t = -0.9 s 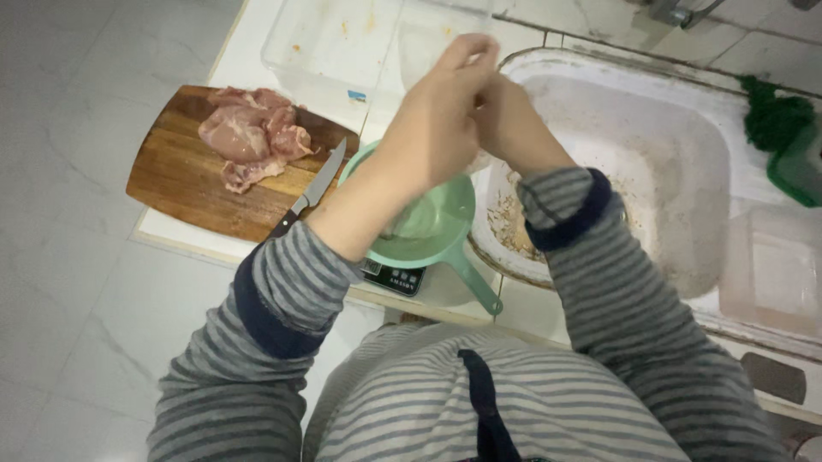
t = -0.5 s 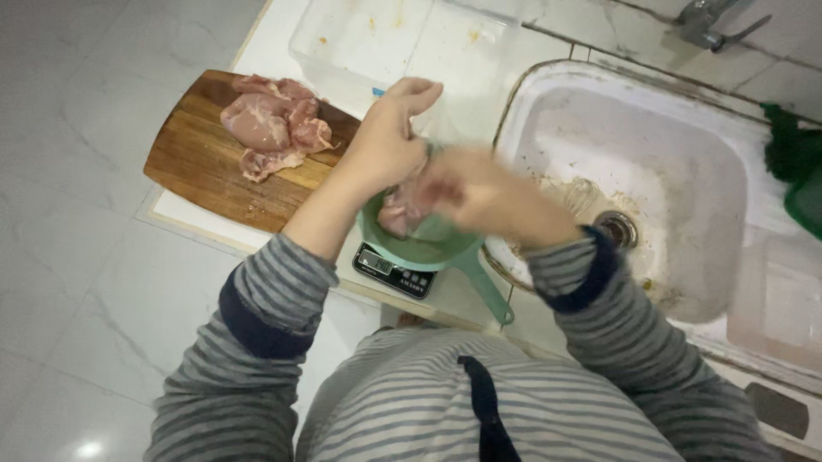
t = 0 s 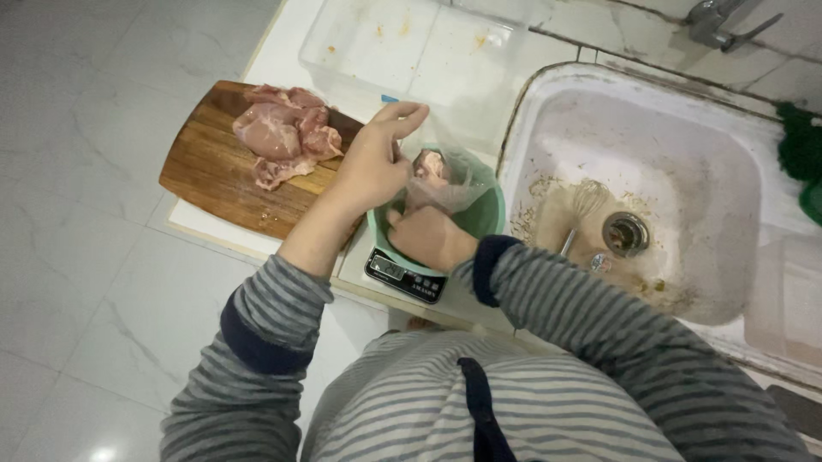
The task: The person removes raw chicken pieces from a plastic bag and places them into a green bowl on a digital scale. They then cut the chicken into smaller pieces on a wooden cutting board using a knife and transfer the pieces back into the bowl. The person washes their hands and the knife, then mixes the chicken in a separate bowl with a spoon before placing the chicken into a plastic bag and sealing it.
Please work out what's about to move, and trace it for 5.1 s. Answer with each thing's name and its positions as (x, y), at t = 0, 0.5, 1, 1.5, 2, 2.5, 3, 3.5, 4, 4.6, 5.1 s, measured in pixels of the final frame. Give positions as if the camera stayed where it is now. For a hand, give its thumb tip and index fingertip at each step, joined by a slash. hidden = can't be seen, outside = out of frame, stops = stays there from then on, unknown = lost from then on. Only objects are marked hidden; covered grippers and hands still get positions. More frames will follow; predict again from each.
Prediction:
clear plastic bag with chicken: (443, 180) (431, 185) (415, 197) (432, 188) (441, 197) (453, 172) (562, 164) (802, 222) outside (784, 300) (821, 308)
raw chicken piece: (396, 218) (465, 175) (406, 161) hidden hidden hidden hidden hidden hidden hidden hidden
left hand: (402, 163)/(429, 108) (392, 171)/(419, 114) (386, 184)/(409, 128) (418, 160)/(427, 144) (415, 183)/(411, 150) (391, 159)/(388, 154) (552, 86)/(560, 79) (755, 155)/(762, 149) outside (776, 277)/(784, 277) (769, 303)/(799, 281)
right hand: (409, 235)/(401, 223) (476, 181)/(473, 163) (399, 169)/(396, 137) (462, 184)/(462, 177) (472, 191)/(477, 193) (511, 148)/(517, 149) (628, 141)/(641, 142) outside outside (801, 282)/(813, 287) outside

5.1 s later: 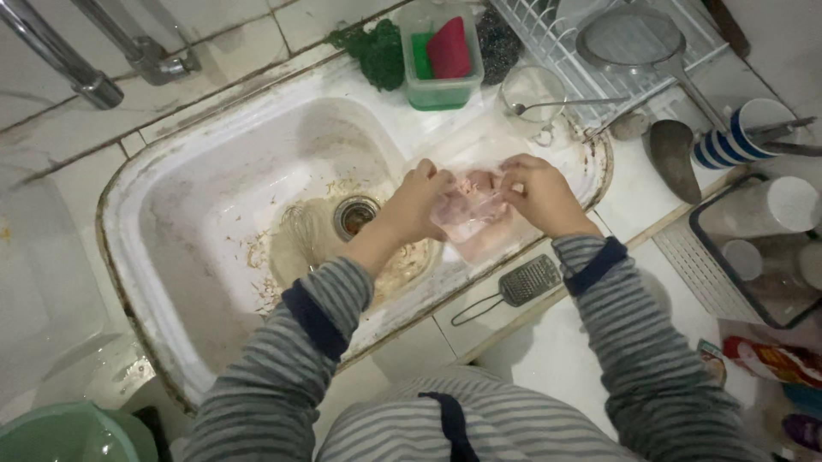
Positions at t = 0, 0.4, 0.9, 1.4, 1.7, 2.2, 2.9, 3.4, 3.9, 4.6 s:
clear plastic bag with chicken: (473, 203) (470, 211) (468, 213) (483, 182) (478, 168) (451, 188) (404, 248) (355, 174) (371, 231) (292, 194)
red rubber band: (574, 223) (574, 223) (574, 223) (574, 224) (573, 218) (603, 172) (409, 219) hidden hidden hidden
left hand: (448, 225)/(450, 189) (469, 197)/(470, 189) (483, 215)/(489, 175) (464, 155)/(468, 153) (452, 139)/(461, 142) (434, 148)/(440, 150) (385, 214)/(395, 209) (316, 166)/(344, 157) (348, 241)/(345, 195) (234, 197)/(275, 181)
right hand: (502, 198)/(497, 185) (480, 202)/(475, 177) (469, 192)/(464, 183) (577, 225)/(582, 215) (582, 216)/(586, 213) (594, 175)/(604, 163) (420, 201)/(413, 196) (353, 269)/(350, 276) (349, 199)/(326, 187) (310, 280)/(306, 276)

